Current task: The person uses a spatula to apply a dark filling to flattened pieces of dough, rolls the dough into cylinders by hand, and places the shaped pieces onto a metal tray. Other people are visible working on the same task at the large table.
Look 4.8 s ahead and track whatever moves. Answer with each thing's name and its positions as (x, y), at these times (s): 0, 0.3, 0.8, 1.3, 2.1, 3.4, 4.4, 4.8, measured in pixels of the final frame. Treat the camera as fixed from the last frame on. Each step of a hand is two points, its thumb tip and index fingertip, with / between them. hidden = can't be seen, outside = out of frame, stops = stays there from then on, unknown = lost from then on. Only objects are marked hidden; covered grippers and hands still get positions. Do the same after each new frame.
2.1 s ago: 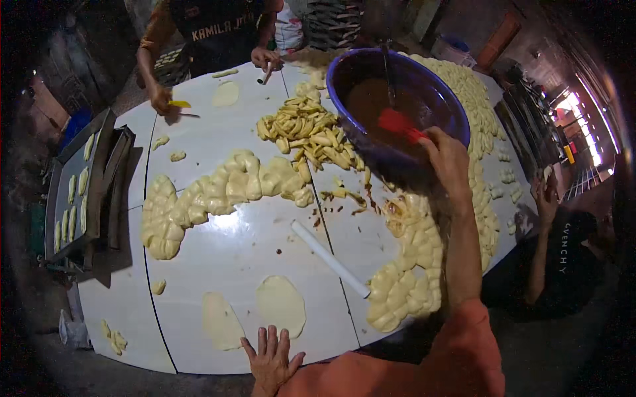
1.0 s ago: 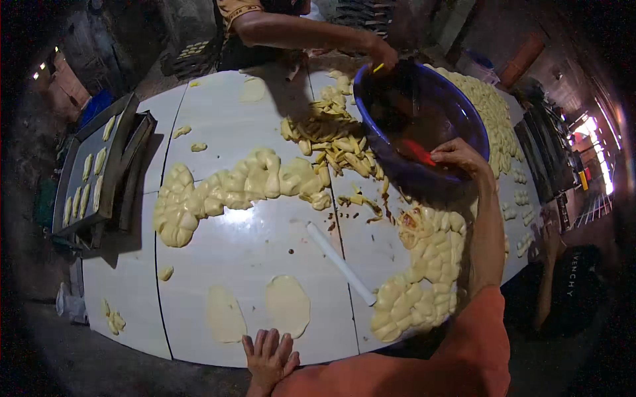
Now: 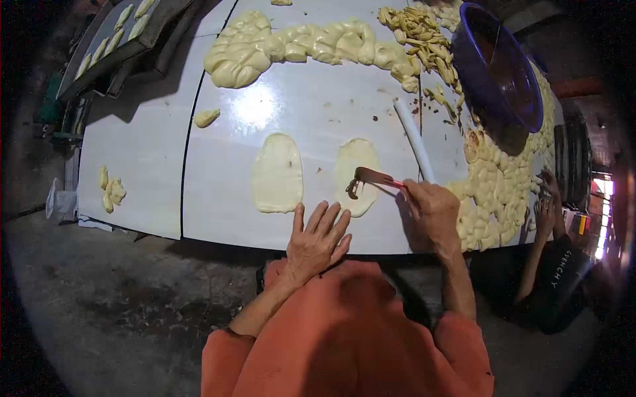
red spatula: (386, 181) (385, 196) (385, 194) (518, 87) (493, 92) (306, 179) (341, 164) (524, 124)
left hand: (346, 237)/(345, 214) (346, 237)/(346, 214) (343, 239)/(345, 215) (333, 244)/(333, 221) (327, 245)/(326, 226) (289, 233)/(283, 209) (287, 227)/(272, 194) (275, 223)/(266, 198)
right hand: (403, 196)/(407, 189) (401, 213)/(405, 205) (403, 204)/(404, 195) (516, 101)/(512, 102) (498, 100)/(496, 104) (331, 194)/(330, 182) (361, 179)/(356, 179) (517, 131)/(518, 133)

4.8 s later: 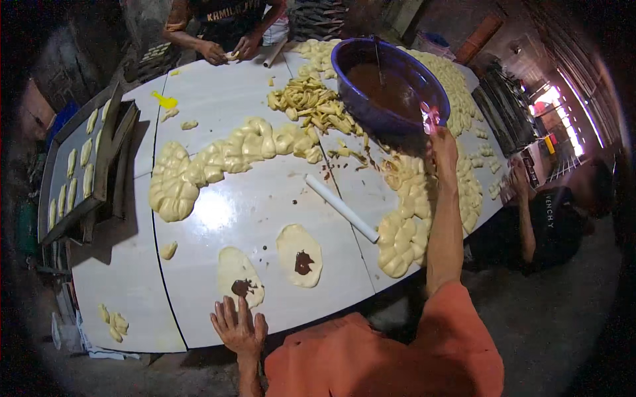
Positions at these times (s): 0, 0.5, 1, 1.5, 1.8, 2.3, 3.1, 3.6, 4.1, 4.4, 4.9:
red spatula: (430, 122) (402, 118) (393, 165) (390, 176) (388, 183) stops
banana slice: hidden hidden hidden hidden (360, 141) (334, 226) (306, 265) hidden hidden hidden hidden
left hand: (258, 314)/(242, 297) (252, 317)/(241, 302) (251, 320)/(243, 310) (251, 326)/(238, 310) (252, 329)/(239, 311) (250, 324)/(236, 308) (302, 293)/(302, 282) (305, 276)/(295, 264) (296, 271)/(293, 261) stops
right hand: (428, 132)/(432, 132) (412, 127)/(414, 128) (399, 173)/(404, 170) (348, 128)/(352, 122) (357, 137)/(357, 136) (336, 228)/(334, 225) (323, 281)/(319, 272) (320, 257)/(316, 252) (316, 268)/(306, 253) (314, 260)/(316, 255) (314, 259)/(311, 248)

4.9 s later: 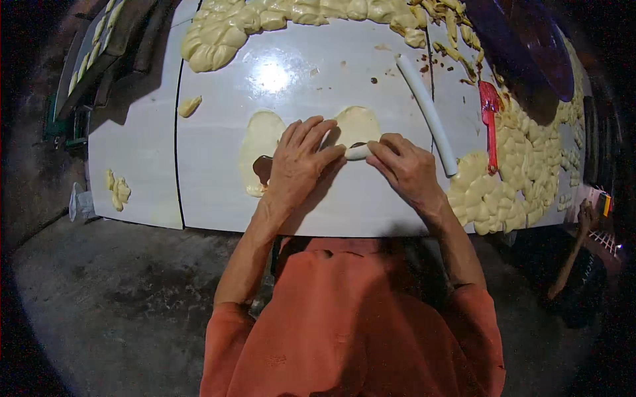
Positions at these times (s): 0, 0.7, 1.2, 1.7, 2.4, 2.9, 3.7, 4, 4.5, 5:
flattened oval dough piece: (357, 140) (358, 130) (358, 120) (355, 106) (370, 149) stops
banana slice: hidden hidden hidden hidden hidden (430, 90) (285, 171) hidden hidden hidden
left hand: (340, 162)/(341, 149) (338, 143)/(342, 131) (339, 135)/(343, 121) (337, 115)/(340, 102) (312, 181)/(319, 155) (261, 198)/(255, 184) (266, 198)/(264, 191) (255, 173)/(253, 168) (263, 179)/(262, 162) (256, 167)/(253, 152)
right hand: (371, 162)/(374, 147) (376, 149)/(372, 127) (372, 139)/(370, 116) (365, 117)/(364, 101) (470, 58)/(480, 61) (423, 90)/(422, 84) (296, 194)/(294, 183) (306, 171)/(308, 164) (295, 177)/(294, 159) (299, 155)/(303, 141)

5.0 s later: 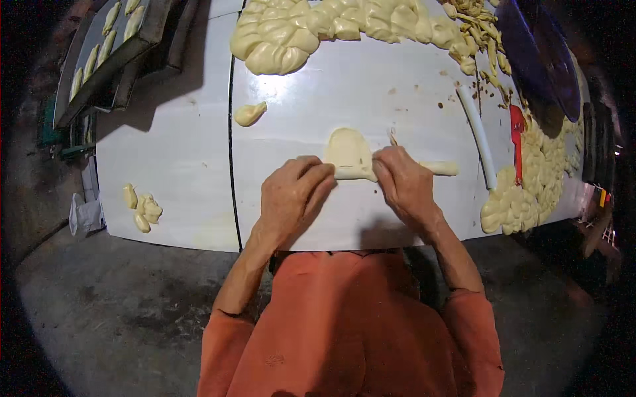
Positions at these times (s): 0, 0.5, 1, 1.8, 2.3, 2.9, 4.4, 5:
flattened oval dough piece: (438, 169) (438, 169) (438, 169) (438, 169) (438, 169) (438, 169) (440, 169) (426, 163)
flattened oval dough piece: (350, 162) (347, 156) (344, 154) (343, 142) (345, 128) (423, 140) (446, 162) (431, 157)
left hand: (333, 184)/(328, 169) (326, 183)/(330, 165) (335, 172)/(330, 124) (324, 159)/(328, 142) (325, 137)/(324, 117) (395, 149)/(395, 136) (422, 170)/(429, 151) (415, 162)/(418, 152)
right hand: (371, 172)/(376, 159) (362, 178)/(364, 161) (357, 176)/(361, 132) (363, 158)/(360, 137) (362, 138)/(361, 113) (439, 147)/(434, 134) (449, 177)/(453, 152) (421, 173)/(427, 144)

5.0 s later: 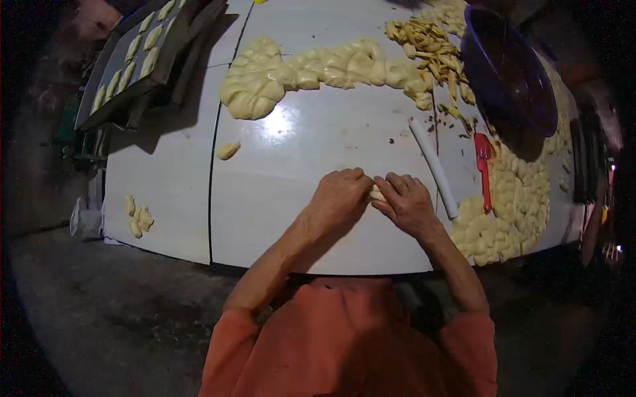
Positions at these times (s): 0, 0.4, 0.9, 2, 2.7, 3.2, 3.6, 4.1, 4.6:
flattened oval dough piece: (377, 197) (377, 209) (120, 120) (139, 51) (134, 54) hidden hidden hidden hidden
flattened oval dough piece: (377, 190) (389, 201) (152, 100) (153, 42) (147, 44) hidden hidden hidden hidden
left hand: (365, 196)/(367, 187) (332, 196)/(330, 174) (132, 225)/(126, 213) (134, 254)/(128, 247) (136, 262)/(133, 258) (125, 263)/(122, 257) (132, 263)/(128, 255) (156, 259)/(150, 249) (141, 235)/(136, 228)
right hand: (375, 208)/(378, 179) (373, 197)/(371, 193) (143, 86)/(156, 101) (143, 39)/(149, 33) (138, 43)/(148, 37) (132, 183)/(121, 170) (228, 283)/(214, 250) (321, 232)/(340, 195) (165, 228)/(168, 206)

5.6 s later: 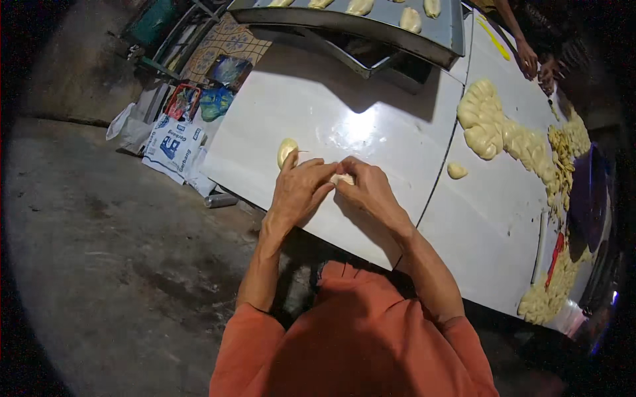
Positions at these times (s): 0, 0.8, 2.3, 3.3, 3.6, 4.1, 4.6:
white rolling pin: (541, 247) (541, 247) (535, 236) (505, 217) (490, 245) (489, 247) (500, 197)
small dough lump: (342, 179) (483, 249) (482, 236) (490, 231) stops
left hand: (330, 186)/(335, 164) (411, 226)/(417, 199) (459, 267)/(475, 241) (488, 198)/(504, 174) (473, 236)/(476, 210) (465, 246)/(468, 217) (494, 165)/(499, 143)
right hand: (338, 182)/(343, 171) (487, 247)/(480, 241) (527, 246)/(535, 237) (496, 233)/(501, 217) (484, 246)/(495, 223) (482, 257)/(490, 236) (504, 192)/(511, 171)

